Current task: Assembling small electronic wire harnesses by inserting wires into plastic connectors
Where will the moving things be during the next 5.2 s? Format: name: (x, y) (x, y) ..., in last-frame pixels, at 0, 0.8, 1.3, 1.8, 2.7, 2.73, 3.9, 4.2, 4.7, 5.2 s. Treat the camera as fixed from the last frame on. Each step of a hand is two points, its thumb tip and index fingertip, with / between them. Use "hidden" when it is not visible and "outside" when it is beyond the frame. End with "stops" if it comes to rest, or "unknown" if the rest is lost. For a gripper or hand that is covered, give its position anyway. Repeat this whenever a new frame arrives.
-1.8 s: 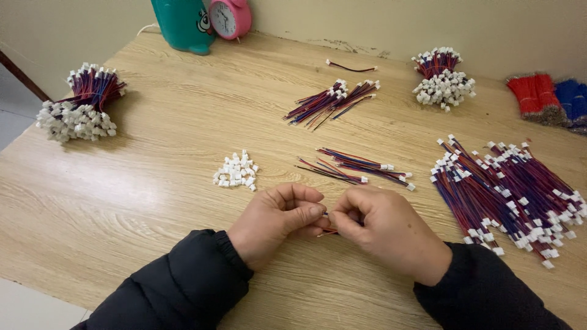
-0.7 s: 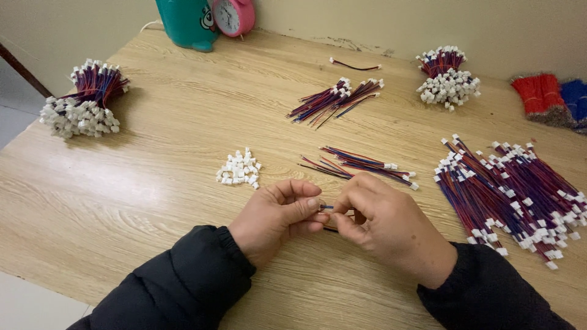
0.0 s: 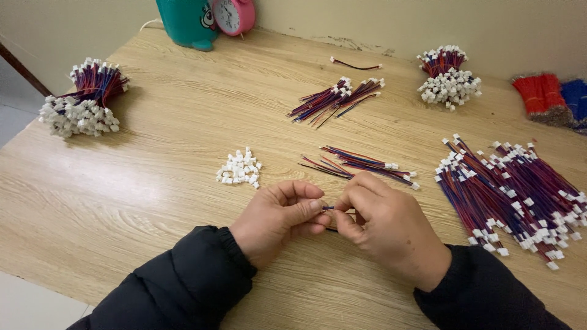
red, blue and black wire harness: (343, 212) (360, 224) (351, 234) stops
red, blue and black wire harness: (341, 171) (341, 171) (353, 172) (343, 212) (335, 212) (335, 212) (334, 208) (345, 210) stops
left hand: (320, 203)/(317, 196) (325, 213)/(325, 207) (322, 205)/(327, 201) (342, 215)/(346, 207) (329, 213)/(325, 222) (328, 212)/(325, 221) (323, 209)/(324, 212) (308, 187)/(309, 186) (263, 165)/(256, 174) (306, 187)/(308, 191)
right hand: (339, 209)/(344, 214) (391, 179)/(392, 179) (382, 192)/(389, 194) (347, 219)/(355, 214) (336, 214)/(340, 211) (336, 214)/(340, 213) (339, 211)/(336, 216) (345, 203)/(348, 213) (340, 206)/(342, 218) (343, 206)/(346, 216)

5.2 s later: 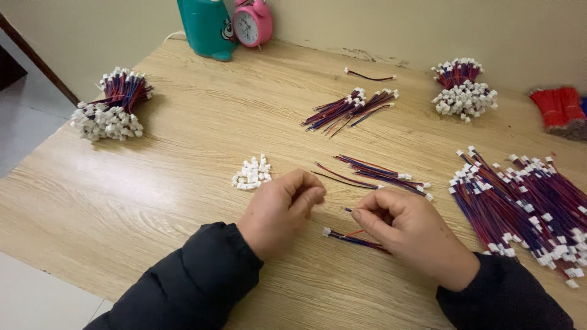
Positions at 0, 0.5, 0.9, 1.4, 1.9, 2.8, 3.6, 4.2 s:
small white plastic connector: (318, 207) (340, 210) (341, 213) (341, 215) (341, 213) (344, 223) (339, 208) (335, 205)
left hand: (320, 193)/(321, 198) (334, 211)/(338, 206) (339, 213)/(341, 218) (340, 213)/(336, 223) (333, 209)/(334, 201) (341, 220)/(340, 211) (335, 208)/(338, 208) (332, 204)/(333, 198)
right hand: (356, 213)/(359, 223) (359, 212)/(362, 225) (355, 216)/(365, 225) (356, 218)/(358, 229) (357, 217)/(363, 230) (353, 226)/(358, 235) (347, 223)/(347, 221) (353, 217)/(355, 221)

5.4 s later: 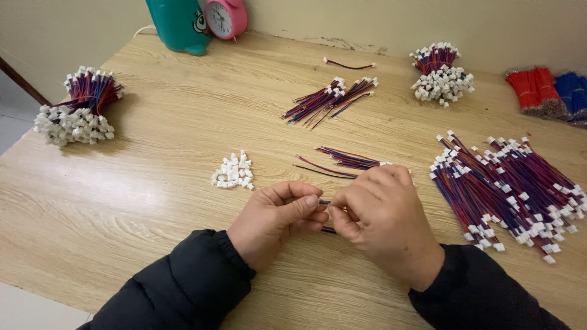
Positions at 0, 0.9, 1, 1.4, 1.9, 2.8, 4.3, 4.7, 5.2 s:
red, blue and black wire harness: (334, 205) (353, 217) (352, 219) (338, 218) stops
red, blue and black wire harness: (328, 171) (328, 171) (328, 171) (334, 173) (321, 203) (343, 193) (334, 199) (333, 196) (330, 204)
left hand: (315, 201)/(317, 196) (318, 205)/(321, 202) (317, 204)/(321, 201) (313, 199)/(319, 186) (326, 205)/(327, 188) (310, 198)/(315, 201) (319, 200)/(319, 208) (319, 199)/(317, 204) (322, 202)/(323, 211)
right hand: (333, 201)/(341, 210) (362, 186)/(367, 177) (359, 186)/(363, 176) (365, 185)/(371, 184) (340, 209)/(336, 207) (380, 187)/(373, 178) (342, 201)/(349, 211) (341, 197)/(346, 209) (330, 207)/(329, 212)

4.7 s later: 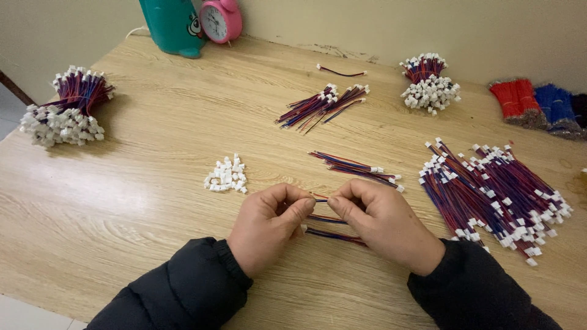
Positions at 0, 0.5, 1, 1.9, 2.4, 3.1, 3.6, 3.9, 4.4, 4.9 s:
red, blue and black wire harness: (327, 199) (323, 207) (328, 207) (323, 212) (327, 209) (323, 212) (327, 216) stops
left hand: (312, 203)/(310, 207) (315, 205)/(316, 214) (313, 203)/(314, 205) (315, 205)/(312, 216) (307, 198)/(310, 209) (315, 209)/(311, 217) (245, 189)/(246, 187) (248, 188)/(241, 200) (248, 189)/(243, 193) (303, 198)/(311, 197)
right hand: (333, 201)/(339, 212) (323, 210)/(322, 215) (329, 204)/(335, 217) (327, 213)/(331, 220) (329, 207)/(330, 216) (326, 212)/(329, 221) (330, 212)/(334, 224) stops

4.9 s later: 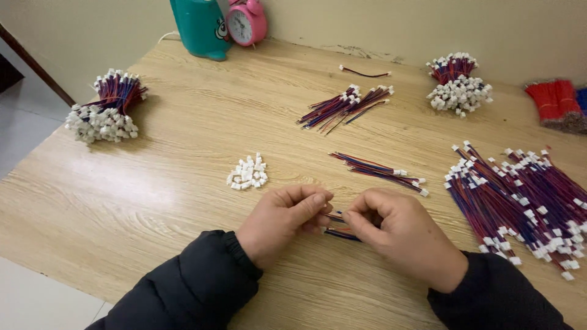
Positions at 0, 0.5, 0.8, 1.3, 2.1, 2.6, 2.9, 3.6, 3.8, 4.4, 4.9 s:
left hand: (324, 198)/(331, 198) (326, 199)/(330, 204) (328, 201)/(330, 207) (328, 201)/(330, 208) (334, 206)/(333, 217) (324, 197)/(325, 203) (323, 199)/(323, 192) stops
right hand: (348, 214)/(352, 227) (348, 214)/(352, 226) (347, 214)/(353, 226) (351, 215)/(355, 226) (346, 217)/(350, 229) (337, 219)/(335, 216) (337, 221)/(338, 215) (345, 207)/(354, 217) stops

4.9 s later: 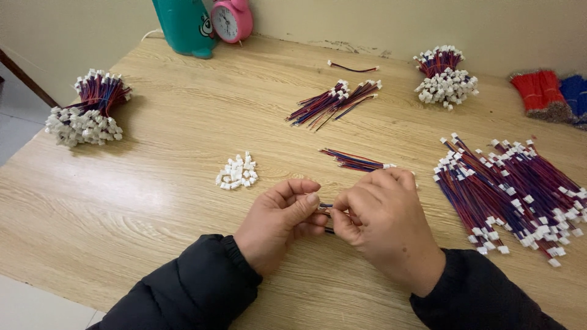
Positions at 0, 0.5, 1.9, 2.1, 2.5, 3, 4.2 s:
red, blue and black wire harness: (331, 207) (332, 208) (361, 218) (358, 217) (347, 219) stops
red, blue and black wire harness: hidden hidden hidden hidden (359, 150) (330, 173) (330, 199)
small white plastic connector: (318, 205) (320, 206) hidden hidden hidden (316, 218) hidden
left hand: (316, 198)/(315, 190) (318, 199)/(316, 191) (323, 210)/(326, 206) (321, 210)/(327, 205) (321, 209)/(327, 202) (317, 193)/(315, 165) (325, 204)/(333, 202)
right hand: (337, 203)/(345, 215) (338, 204)/(346, 217) (401, 181)/(408, 171) (379, 167)/(383, 158) (383, 161)/(388, 160) (356, 176)/(360, 166) (338, 197)/(331, 194)

